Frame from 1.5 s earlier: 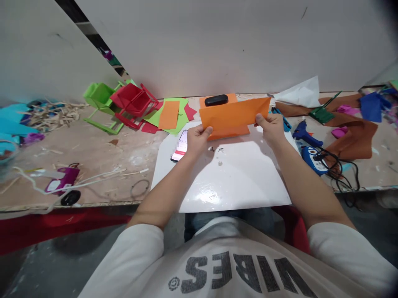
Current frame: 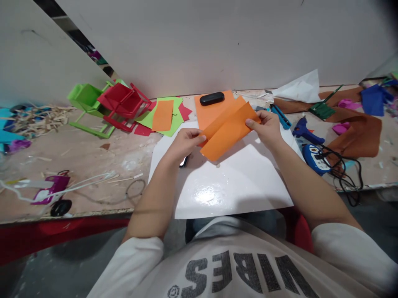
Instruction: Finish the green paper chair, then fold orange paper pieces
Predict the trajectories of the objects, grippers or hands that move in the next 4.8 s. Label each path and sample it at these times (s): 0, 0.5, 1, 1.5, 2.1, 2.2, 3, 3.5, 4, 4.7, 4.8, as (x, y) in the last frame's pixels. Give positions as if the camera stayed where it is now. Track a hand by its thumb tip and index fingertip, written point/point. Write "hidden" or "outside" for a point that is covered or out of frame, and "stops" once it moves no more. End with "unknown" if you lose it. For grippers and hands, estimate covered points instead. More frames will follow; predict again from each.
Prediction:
folded orange paper sheet: (228, 131) (225, 147) (228, 143) (229, 145) (227, 157) (226, 159) (225, 159) (223, 162) (223, 163) stops
left hand: (207, 138)/(209, 140) (220, 139)/(217, 144) (228, 144)/(223, 138) (229, 142)/(224, 140) (221, 136)/(218, 136) (218, 133)/(216, 139) (221, 133)/(214, 146) (215, 130)/(214, 143) (216, 130)/(214, 145) (221, 133)/(216, 148) (220, 133)/(216, 148)
right hand: (241, 120)/(249, 122) (235, 130)/(243, 129) (235, 124)/(239, 121) (227, 133)/(229, 129) (224, 136)/(226, 137) (222, 139)/(224, 140) (223, 137)/(223, 140) (221, 140)/(222, 142) (220, 140)/(222, 143) (230, 127)/(234, 139) (230, 127)/(233, 138)

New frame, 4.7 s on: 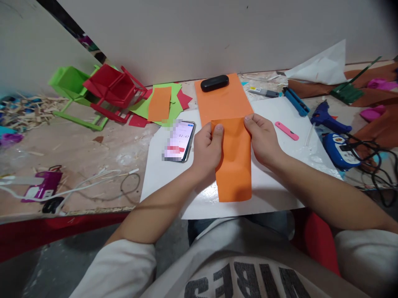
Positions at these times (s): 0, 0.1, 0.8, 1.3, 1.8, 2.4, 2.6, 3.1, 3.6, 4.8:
folded orange paper sheet: (234, 157) (233, 157) (231, 157) (234, 153) (234, 152) (233, 151) (232, 150) (230, 146) (232, 137) (235, 126)
left hand: (227, 118)/(220, 138) (227, 118)/(221, 138) (224, 117)/(217, 136) (233, 124)/(228, 132) (233, 123)/(226, 130) (233, 124)/(226, 129) (231, 122)/(224, 127) (226, 118)/(218, 126) (231, 121)/(223, 127) (231, 125)/(225, 128)
right hand: (239, 110)/(242, 127) (239, 111)/(241, 127) (237, 111)/(239, 132) (247, 106)/(242, 127) (247, 105)/(242, 125) (247, 105)/(245, 129) (245, 106)/(246, 131) (240, 110)/(247, 134) (245, 104)/(247, 127) (248, 104)/(246, 126)

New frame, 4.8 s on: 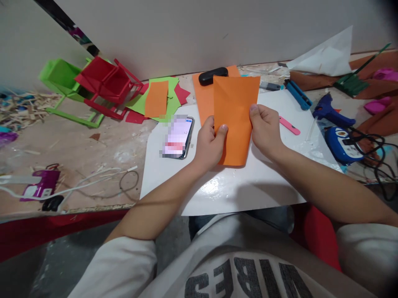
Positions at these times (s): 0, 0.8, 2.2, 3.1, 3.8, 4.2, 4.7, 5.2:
folded orange paper sheet: (235, 121) (225, 109) (205, 98) (230, 103) (231, 100) (232, 99) (236, 128) (230, 128)
left hand: (231, 120)/(224, 123) (220, 115)/(217, 117) (202, 105)/(205, 104) (221, 115)/(218, 110) (222, 116)/(216, 107) (220, 115)/(214, 109) (209, 106)/(208, 107) (229, 116)/(214, 109)
right hand: (249, 97)/(246, 120) (236, 105)/(247, 128) (228, 110)/(241, 126) (235, 107)/(243, 111) (232, 113)/(241, 108) (235, 117)/(240, 107) (231, 122)/(236, 119) (252, 96)/(251, 89)

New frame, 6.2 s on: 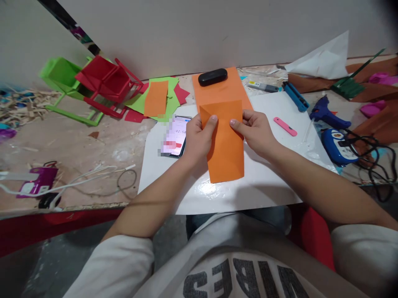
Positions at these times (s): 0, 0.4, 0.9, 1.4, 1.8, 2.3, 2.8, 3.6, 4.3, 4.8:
folded orange paper sheet: (224, 140) (226, 134) (228, 132) (227, 135) (225, 129) (220, 121) (217, 116) (229, 99) (253, 80) (247, 91)
left hand: (220, 111)/(217, 120) (224, 114)/(218, 114) (220, 111)/(214, 112) (214, 113)/(217, 118) (218, 117)/(205, 107) (214, 112)/(204, 108) (216, 117)/(207, 100) (183, 97)/(212, 104) (238, 125)/(221, 139) (242, 128)/(225, 140)
right hand: (226, 119)/(228, 122) (229, 112)/(237, 119) (232, 116)/(239, 113) (240, 112)/(239, 113) (230, 119)/(235, 98) (223, 124)/(227, 122) (225, 111)/(237, 127) (225, 135)/(225, 140) (253, 94)/(251, 122) (285, 71)/(277, 100)

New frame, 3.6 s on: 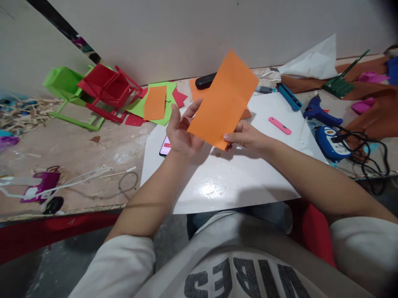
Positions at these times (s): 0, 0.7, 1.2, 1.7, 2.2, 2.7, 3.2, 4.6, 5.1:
folded orange paper sheet: (223, 100) (245, 83) (241, 92) (255, 80) (224, 123) (231, 134) (225, 134) (229, 132) (229, 129)
left hand: (180, 100)/(208, 106) (233, 125)/(218, 139) (237, 128)/(222, 140) (221, 121)/(227, 125) (220, 117)/(214, 121) (216, 122)/(213, 119) (222, 122)/(210, 116) (187, 114)/(185, 117) (174, 127)/(177, 128)
right hand: (220, 135)/(221, 139) (245, 95)/(247, 122) (275, 73)/(271, 101) (250, 88)/(254, 100) (227, 116)/(230, 115) (232, 113)/(233, 111) (230, 120)/(227, 112) (229, 125)/(230, 119) (229, 120)/(233, 116)

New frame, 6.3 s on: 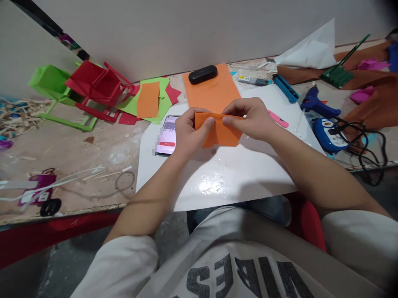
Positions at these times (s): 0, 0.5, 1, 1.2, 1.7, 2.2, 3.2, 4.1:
folded orange paper sheet: (219, 130) (217, 128) (218, 129) (218, 130) (216, 130) (211, 130) (226, 128) (225, 128)
left hand: (218, 117)/(208, 117) (213, 117)/(207, 123) (212, 119)/(212, 123) (212, 121)/(213, 125) (214, 121)/(210, 126) (213, 120)/(211, 125) (214, 132)/(209, 115) (213, 129)/(211, 113)
right hand: (218, 121)/(222, 119) (220, 117)/(221, 120) (216, 118)/(221, 122) (216, 120)/(220, 126) (215, 121)/(215, 129) (214, 124)/(209, 123) (230, 101)/(229, 111) (224, 111)/(225, 119)

